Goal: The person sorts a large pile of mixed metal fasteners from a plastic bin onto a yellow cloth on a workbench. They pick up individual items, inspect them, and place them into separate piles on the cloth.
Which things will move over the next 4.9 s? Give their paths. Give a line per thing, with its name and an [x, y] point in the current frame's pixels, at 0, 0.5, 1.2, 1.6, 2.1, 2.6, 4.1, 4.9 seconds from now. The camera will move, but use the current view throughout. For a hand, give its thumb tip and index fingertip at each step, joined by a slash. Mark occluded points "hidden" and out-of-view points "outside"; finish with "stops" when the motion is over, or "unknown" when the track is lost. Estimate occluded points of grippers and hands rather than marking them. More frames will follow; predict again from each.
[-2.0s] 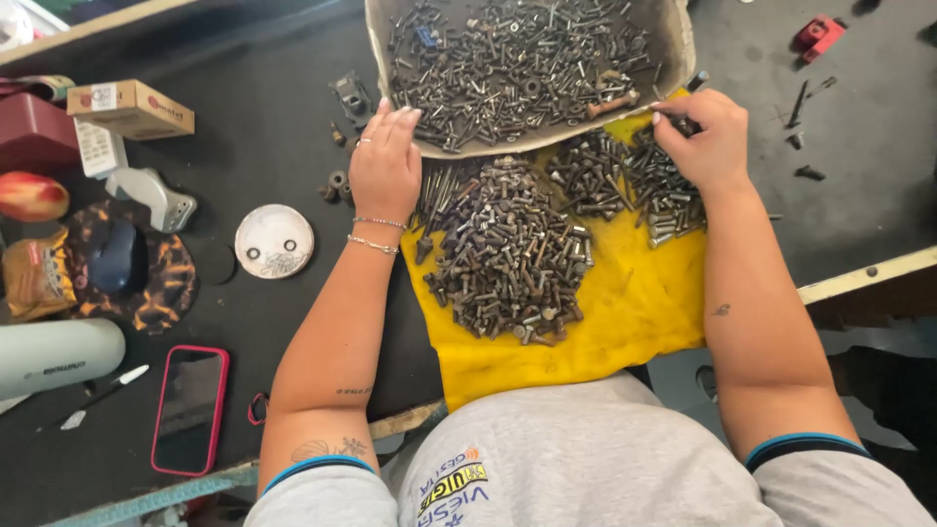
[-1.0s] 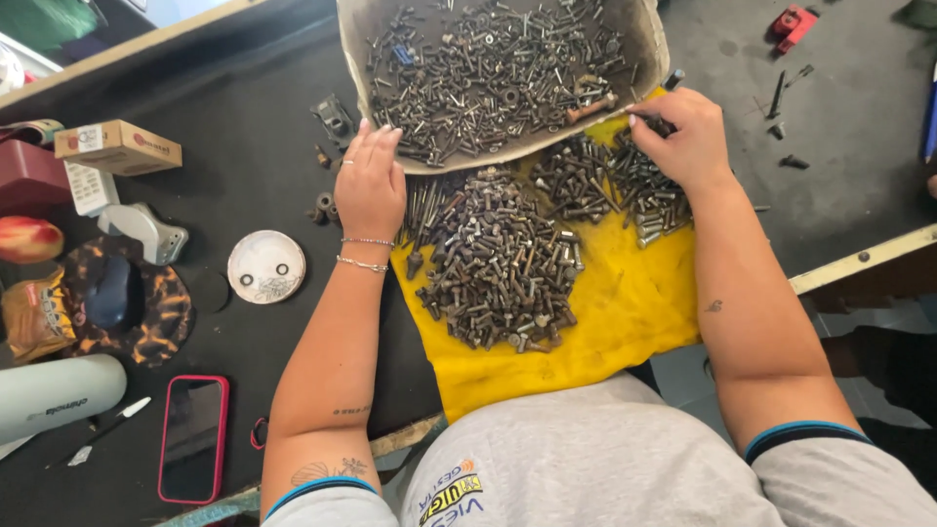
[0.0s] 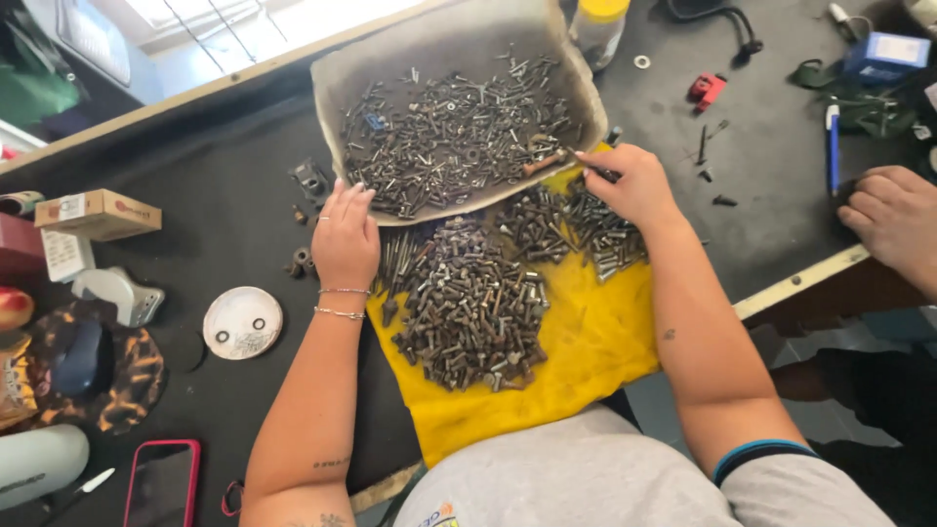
thin dark pointed metal tool: [599, 170] [630, 143] [599, 164] [598, 164] [598, 169] [602, 165] [596, 164] [615, 133]
left hand: [363, 214]/[371, 193] [363, 215]/[371, 194] [362, 211]/[371, 193] [364, 209]/[372, 182] [448, 116]/[461, 91] [458, 91]/[465, 100] [507, 217]/[511, 210] [581, 240]/[585, 238]
right hand: [588, 173]/[580, 159] [616, 147]/[612, 127] [586, 159]/[577, 150] [585, 166]/[578, 154] [586, 167]/[577, 160] [589, 163]/[580, 155] [584, 164]/[576, 154] [627, 127]/[618, 123]

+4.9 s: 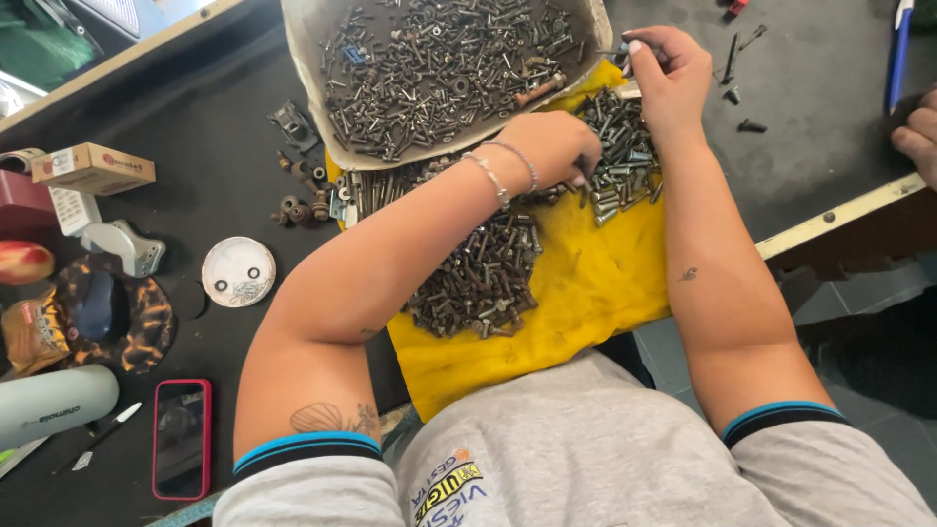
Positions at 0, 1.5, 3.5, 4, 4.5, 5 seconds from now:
thin dark pointed metal tool: [621, 51] [600, 98] stops
left hand: [580, 180]/[585, 177] [361, 144]/[370, 131] outside [401, 468]/[475, 419] [454, 346]/[477, 240] [365, 93]/[348, 54]
right hand: [636, 43]/[626, 38] [583, 98]/[576, 91] stops

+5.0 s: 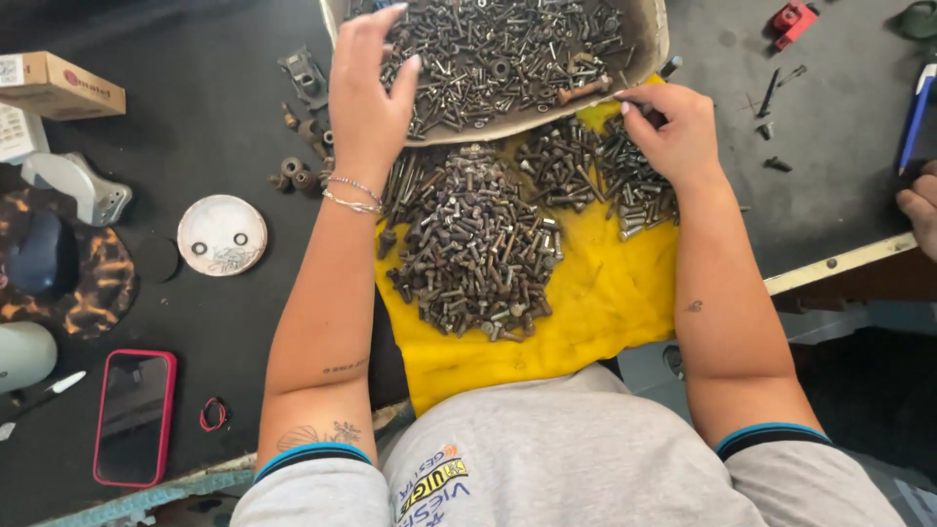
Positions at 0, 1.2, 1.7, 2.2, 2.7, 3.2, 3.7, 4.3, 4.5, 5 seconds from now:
thin dark pointed metal tool: [646, 111] [646, 109] [647, 108] [648, 108] [647, 108] [653, 105] stops
left hand: [410, 59]/[403, 10] [383, 78]/[410, 56] [383, 78]/[412, 62] [381, 79]/[412, 64] [387, 77]/[414, 62] [459, 6]/[453, 1] outside outside/[435, 0] outside/[436, 5] outside
right hand: [627, 103]/[618, 95] [629, 103]/[620, 96] [628, 103]/[620, 95] [629, 103]/[620, 96] [630, 102]/[621, 94] [636, 96]/[629, 90] [649, 91]/[639, 85] stops

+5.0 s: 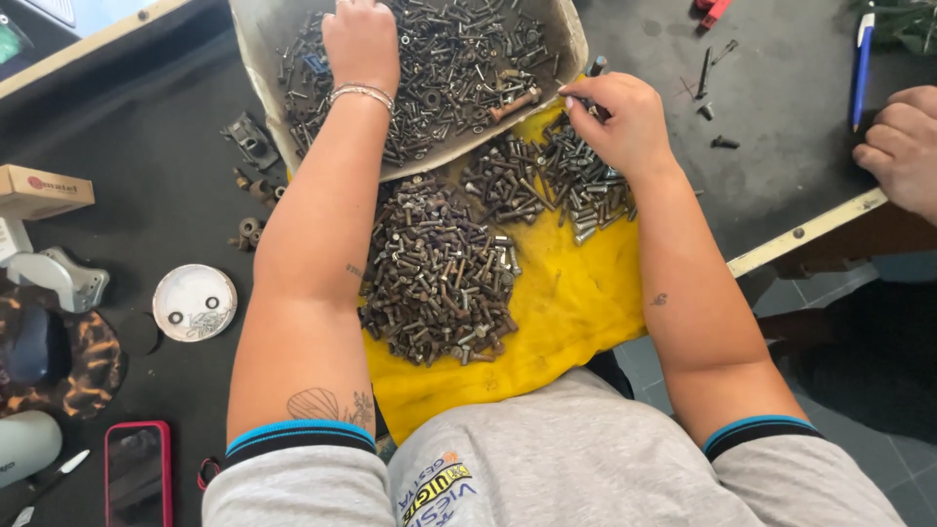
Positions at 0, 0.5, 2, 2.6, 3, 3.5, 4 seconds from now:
thin dark pointed metal tool: [589, 105] [622, 73] [583, 102] stops
left hand: [371, 30]/[379, 30] [532, 111]/[538, 123] [321, 138]/[340, 116] stops
right hand: [571, 98]/[563, 93] [613, 67]/[604, 58] [569, 100]/[556, 88] stops

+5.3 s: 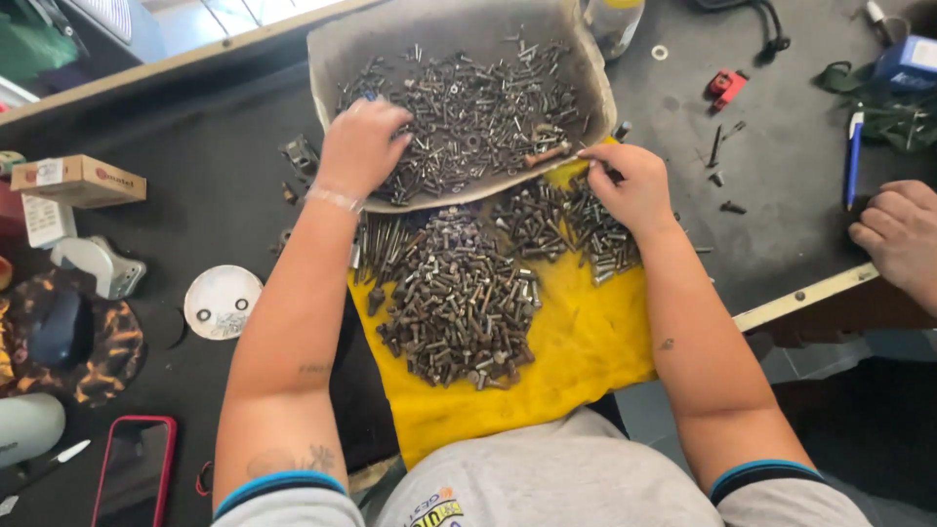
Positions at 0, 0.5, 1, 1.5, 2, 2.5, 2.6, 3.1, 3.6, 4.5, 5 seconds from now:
left hand: [406, 141]/[407, 122] [410, 97]/[415, 87] [378, 96]/[406, 84] [366, 107]/[373, 103] [412, 118]/[406, 98] [403, 126]/[406, 93] [389, 120]/[391, 91] [352, 151]/[345, 118] [352, 157]/[346, 131] [339, 159]/[321, 123] [339, 160]/[319, 123]

